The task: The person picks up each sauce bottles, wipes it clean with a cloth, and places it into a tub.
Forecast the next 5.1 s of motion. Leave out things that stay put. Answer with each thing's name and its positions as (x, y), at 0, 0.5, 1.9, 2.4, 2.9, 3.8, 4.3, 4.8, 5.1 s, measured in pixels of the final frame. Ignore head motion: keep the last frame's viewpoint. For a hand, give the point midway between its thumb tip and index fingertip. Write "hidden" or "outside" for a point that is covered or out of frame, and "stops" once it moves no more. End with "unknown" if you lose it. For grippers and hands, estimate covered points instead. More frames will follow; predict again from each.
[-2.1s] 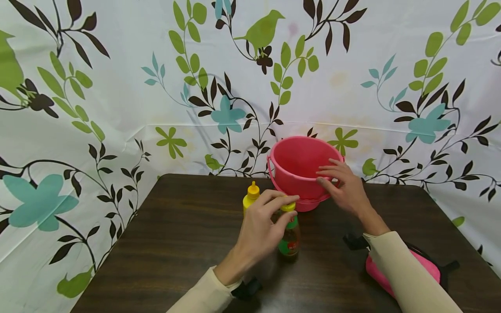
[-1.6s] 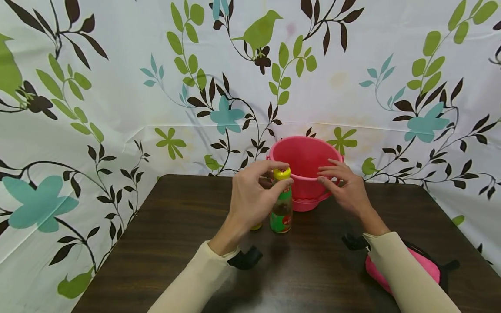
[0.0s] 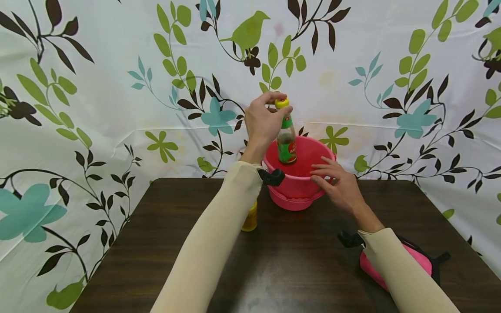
glass sauce bottle with green label and yellow cap: (286, 136) (286, 142) (279, 160) stops
yellow squeeze bottle: (250, 217) (250, 217) (250, 217) (250, 217) (250, 217) (250, 217) (250, 217) (239, 212) (240, 212)
left hand: (280, 100) (282, 110) (273, 146) (272, 134) (274, 119) (254, 181) (244, 189) (242, 195) (243, 194)
right hand: (303, 174) (304, 174) (303, 174) (305, 170) (312, 157) (285, 206) (270, 229) (266, 234) (270, 231)

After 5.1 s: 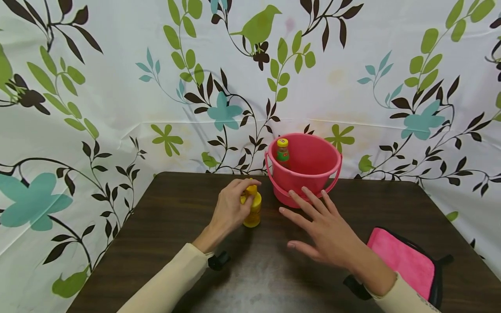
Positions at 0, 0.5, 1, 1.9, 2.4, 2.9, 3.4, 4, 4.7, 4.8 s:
yellow squeeze bottle: (252, 208) (271, 211) (296, 228) (297, 229) (297, 228) (296, 228) stops
pink cloth with black trim: (405, 264) (405, 264) (405, 264) (405, 264) (405, 264) (402, 257) (398, 259) (387, 256) (369, 220) (363, 218)
left hand: (249, 190) (269, 194) (298, 212) (294, 210) (294, 210) (295, 209) (295, 206) stops
right hand: (276, 228) (293, 214) (311, 208) (338, 230) (348, 254) (349, 252) (366, 248) (373, 238) (377, 206) (372, 206)

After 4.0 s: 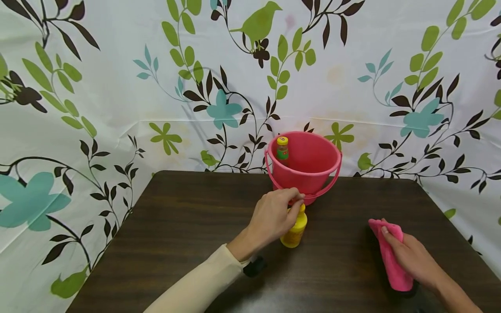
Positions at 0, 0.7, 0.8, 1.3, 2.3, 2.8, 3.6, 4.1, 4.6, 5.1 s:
yellow squeeze bottle: (294, 227) (294, 227) (294, 227) (294, 227) (286, 235) (287, 233) (292, 227) stops
pink cloth with black trim: (394, 256) (377, 221) (371, 219) (322, 226) (299, 228) (299, 227) (303, 231) stops
right hand: (372, 235) (378, 204) (372, 204) (308, 201) (284, 209) (285, 212) (283, 231) (284, 234) (288, 235) (293, 225)

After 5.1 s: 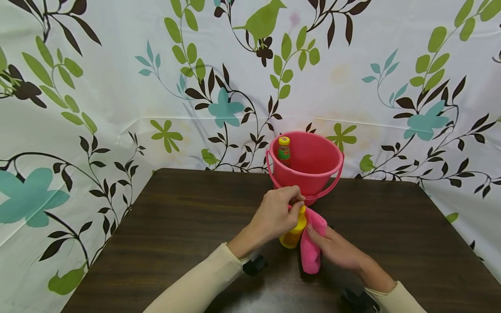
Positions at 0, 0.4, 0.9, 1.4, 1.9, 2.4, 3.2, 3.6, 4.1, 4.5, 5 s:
pink cloth with black trim: (312, 240) (319, 223) (320, 221) (304, 223) (303, 226) (305, 232) (308, 237) (308, 238) (310, 236) (316, 221) (323, 209)
right hand: (293, 226) (309, 202) (308, 196) (289, 202) (285, 209) (284, 219) (287, 239) (288, 238) (294, 213) (306, 197) (323, 190)

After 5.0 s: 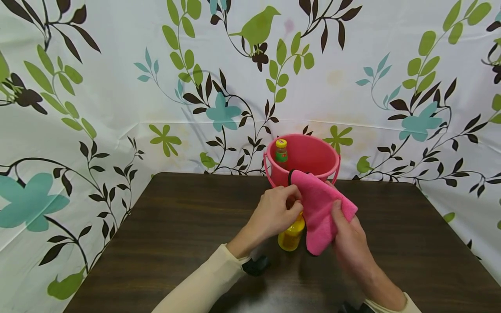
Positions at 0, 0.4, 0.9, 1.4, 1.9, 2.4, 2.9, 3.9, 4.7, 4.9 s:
yellow squeeze bottle: (291, 232) (290, 233) (287, 233) (280, 237) (282, 236) (284, 234) stops
pink cloth with black trim: (319, 210) (321, 220) (311, 232) (297, 231) (298, 232) (300, 237) (301, 242) (307, 240) (314, 205) (316, 208)
right hand: (319, 191) (317, 196) (295, 206) (280, 209) (280, 215) (282, 222) (283, 235) (290, 227) (312, 191) (316, 193)

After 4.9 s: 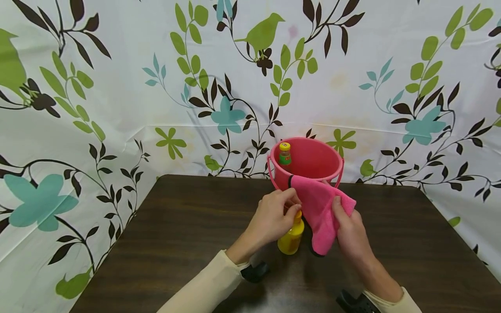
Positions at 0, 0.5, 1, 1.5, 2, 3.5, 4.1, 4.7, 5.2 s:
pink cloth with black trim: (320, 210) (322, 223) (310, 232) (301, 230) (302, 235) (306, 244) (309, 241) (317, 221) (323, 210)
right hand: (319, 195) (314, 198) (293, 204) (282, 211) (284, 218) (295, 242) (289, 226) (306, 202) (322, 192)

